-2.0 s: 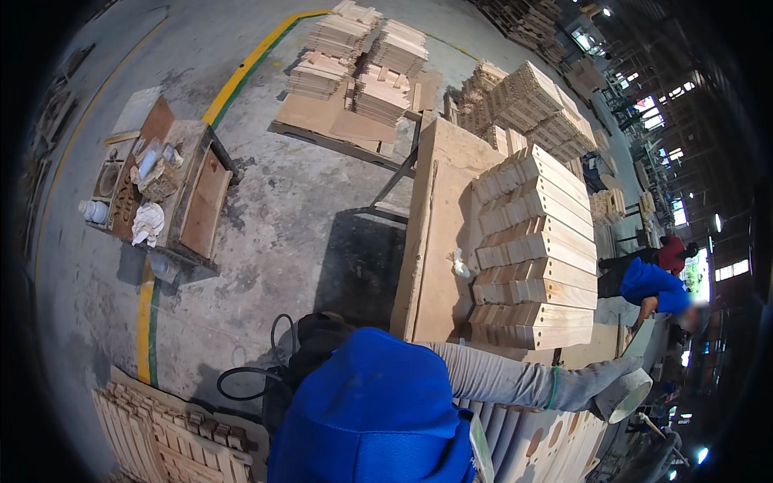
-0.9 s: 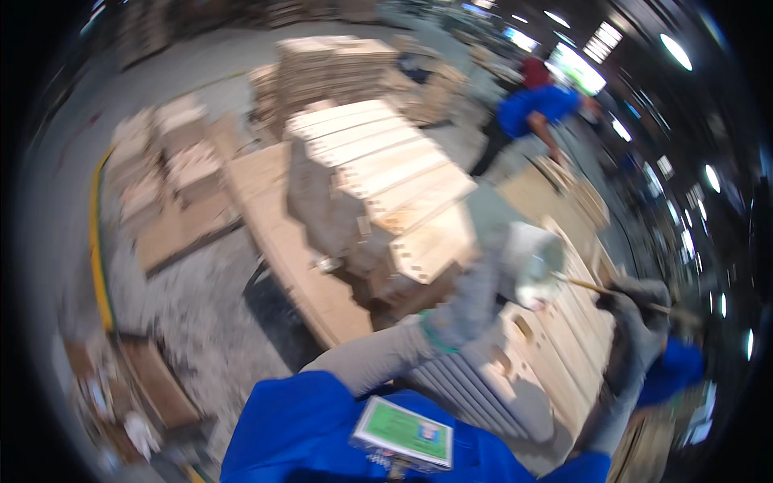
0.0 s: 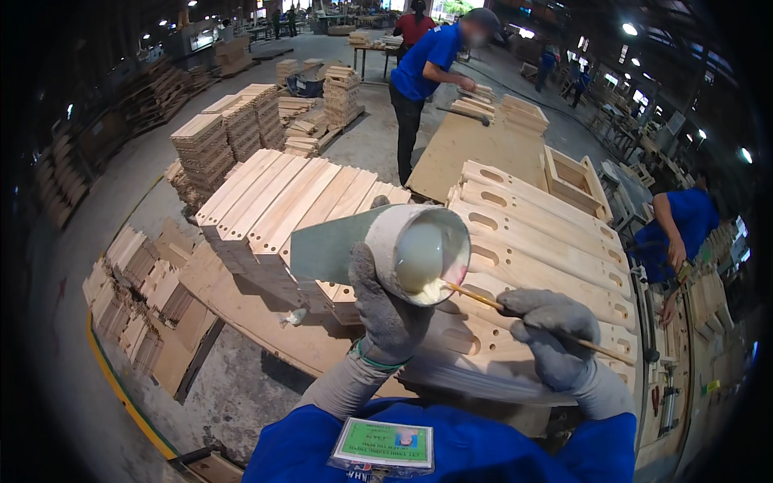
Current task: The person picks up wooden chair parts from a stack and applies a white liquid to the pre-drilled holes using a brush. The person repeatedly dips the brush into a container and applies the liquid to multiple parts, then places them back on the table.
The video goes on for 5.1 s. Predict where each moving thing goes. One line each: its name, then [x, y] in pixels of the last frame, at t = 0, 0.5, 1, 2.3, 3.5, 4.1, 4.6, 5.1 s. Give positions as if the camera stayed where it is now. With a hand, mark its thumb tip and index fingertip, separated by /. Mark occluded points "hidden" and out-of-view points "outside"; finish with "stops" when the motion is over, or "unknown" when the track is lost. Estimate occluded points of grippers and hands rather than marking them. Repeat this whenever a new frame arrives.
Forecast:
glue cup with flat green handle: [415, 254] [440, 239] [435, 254] [435, 243] [450, 275] stops
thin wooden brush: [537, 321] [535, 202] [538, 188] [567, 184] [549, 370] [545, 216] [533, 208] [537, 217]
left hand: [355, 248]/[389, 215] [448, 243]/[438, 214] [390, 232]/[434, 227] [432, 249]/[425, 221] [414, 269]/[437, 249] [456, 296]/[432, 253] [461, 303]/[429, 252] [454, 305]/[426, 250]
right hand: [522, 337]/[524, 322] [561, 179]/[551, 187] [527, 187]/[528, 195] [560, 179]/[553, 184] [538, 375]/[538, 361] [533, 213]/[533, 221] [520, 211]/[528, 217] [525, 219]/[529, 226]

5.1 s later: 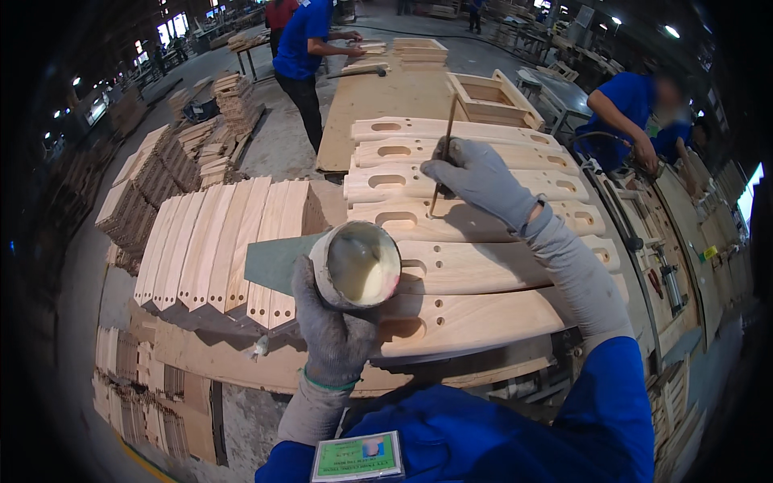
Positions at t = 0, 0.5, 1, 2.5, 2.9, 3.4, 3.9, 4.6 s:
glue cup with flat green handle: [355, 266] [353, 279] [356, 291] [349, 268] [360, 275] [360, 295] [351, 279] [357, 277]
thin wooden brush: [443, 156] [470, 300] [503, 368] [454, 200] [532, 235] [511, 375] [509, 252] [449, 244]
left hand: [376, 295]/[321, 250] [299, 290]/[323, 239] [300, 316]/[313, 246] [317, 277]/[325, 248] [303, 290]/[320, 247] [292, 323]/[312, 246] [331, 294]/[320, 256] [352, 284]/[329, 251]
right hand: [428, 164]/[440, 168] [454, 318]/[456, 299] [484, 387]/[488, 371] [445, 231]/[439, 223] [506, 244]/[501, 232] [492, 396]/[491, 396] [490, 282]/[483, 265] [449, 284]/[438, 270]

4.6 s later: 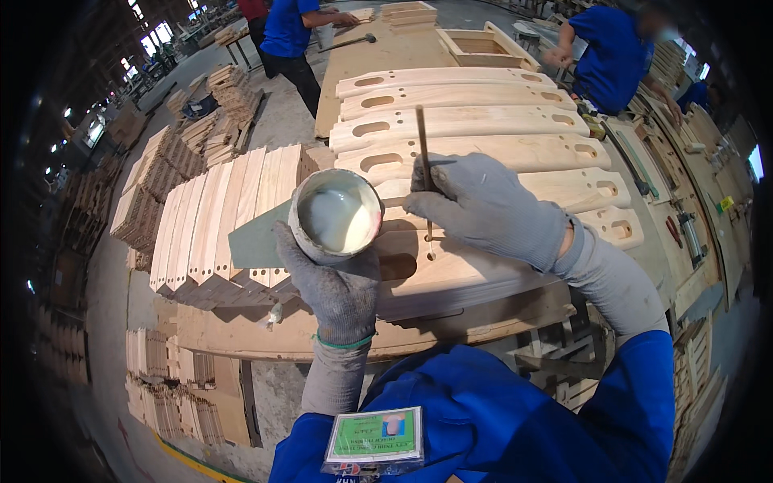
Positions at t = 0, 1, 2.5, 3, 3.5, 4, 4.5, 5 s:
glue cup with flat green handle: [336, 216] [352, 215] [502, 181] [476, 207] [489, 201] [491, 202] [501, 185] [553, 160]
thin wooden brush: [425, 173] [507, 181] [559, 31] [504, 40] [498, 38] [500, 44] [530, 39] [625, 152]
left hand: [326, 220]/[309, 197] [335, 218]/[328, 190] [519, 186]/[486, 161] [437, 202]/[456, 181] [512, 186]/[459, 180] [525, 191]/[464, 180] [492, 180]/[471, 164] [526, 173]/[524, 127]
right hand: [430, 214]/[417, 200] [495, 194]/[491, 183] [552, 29]/[552, 35] [499, 40]/[501, 44] [494, 35]/[495, 36] [496, 39]/[496, 42] [522, 36]/[521, 38] [617, 172]/[626, 153]

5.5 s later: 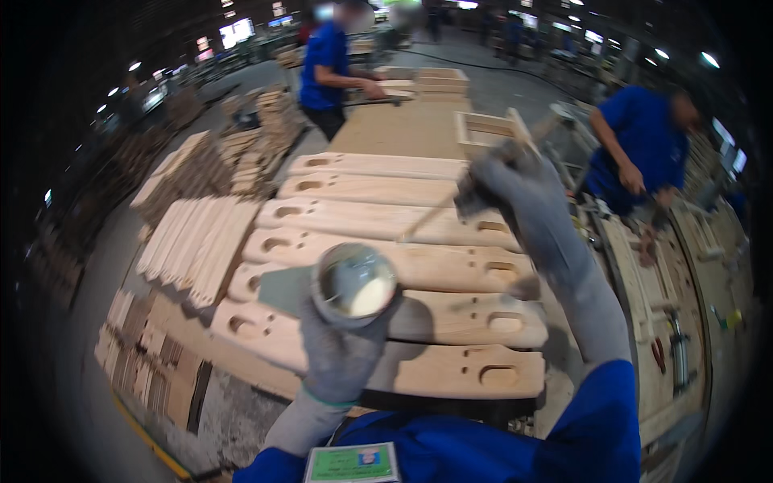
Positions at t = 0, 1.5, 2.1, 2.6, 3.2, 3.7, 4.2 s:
glue cup with flat green handle: [354, 285] [358, 307] [352, 296] [345, 303] [359, 300] stops
thin wooden brush: [465, 193] [484, 148] [478, 290] [476, 371] [492, 167] [478, 163] [480, 159]
left hand: [370, 297]/[340, 265] [310, 297]/[347, 281] [365, 315]/[312, 279] [282, 311]/[315, 268] [320, 295]/[347, 277] [318, 300]/[348, 276] [326, 305]/[349, 278]
right hand: [474, 165]/[470, 173] [472, 144]/[480, 149] [446, 311]/[440, 293] [472, 390]/[467, 379] [479, 161]/[485, 171] [466, 156]/[476, 160] [466, 157]/[478, 165]

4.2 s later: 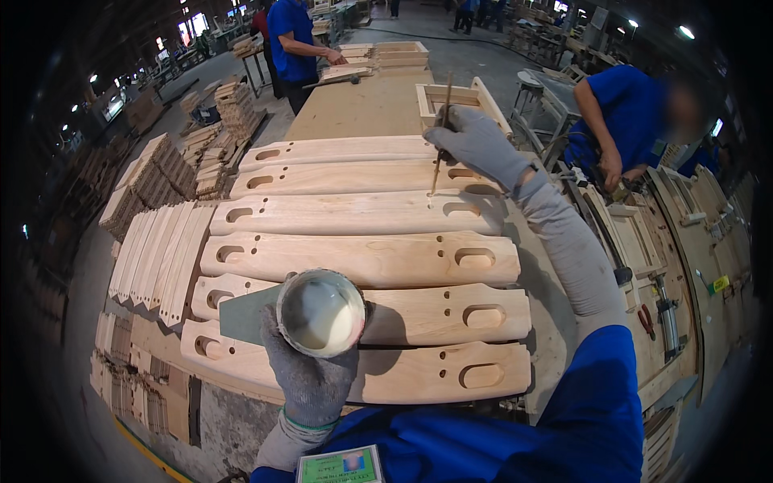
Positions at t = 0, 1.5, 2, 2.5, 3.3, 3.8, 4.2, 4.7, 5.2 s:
glue cup with flat green handle: [320, 313] [298, 335] [333, 310] [332, 316] [336, 308] [325, 334] [329, 343] [346, 333] [344, 308]
thin wooden brush: [442, 134] [445, 407] [489, 186] [464, 172] [463, 190] [478, 359] [470, 419] [483, 391] [479, 259]
left hand: [282, 319]/[305, 284] [237, 359]/[254, 290] [331, 317]/[316, 285] [302, 319]/[321, 287] [311, 315]/[316, 280] [326, 358]/[279, 315] [260, 359]/[289, 313] [330, 355]/[311, 299] [286, 315]/[322, 285]
right hand: [426, 133]/[441, 141] [432, 422]/[438, 413] [473, 179]/[477, 187] [446, 176]/[458, 180] [452, 192]/[461, 193] [443, 376]/[442, 360] [475, 430]/[467, 428] [503, 404]/[510, 387] [459, 272]/[472, 262]

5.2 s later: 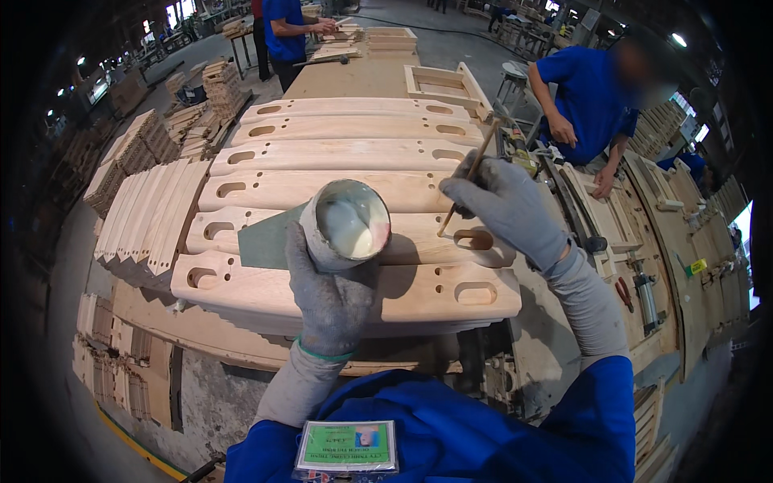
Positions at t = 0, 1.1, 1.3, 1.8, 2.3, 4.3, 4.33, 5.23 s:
glue cup with flat green handle: [345, 225] [348, 225] [350, 230] [365, 251] [355, 232] [150, 351] [141, 357] [92, 328]
thin wooden brush: [469, 178] [474, 172] [507, 188] [484, 336] [490, 219] [199, 385] [188, 390] [97, 318]
left hand: [290, 229]/[325, 204] [328, 237]/[317, 207] [347, 261]/[319, 218] [310, 269]/[328, 223] [297, 239]/[333, 208] [119, 345]/[145, 319] [115, 353]/[138, 328] [76, 335]/[89, 312]
right hand: [452, 184]/[462, 184] [458, 179]/[466, 184] [499, 182]/[497, 179] [487, 352]/[499, 333] [468, 246]/[464, 236] [206, 400]/[202, 397] [190, 398]/[186, 396] [98, 327]/[95, 316]

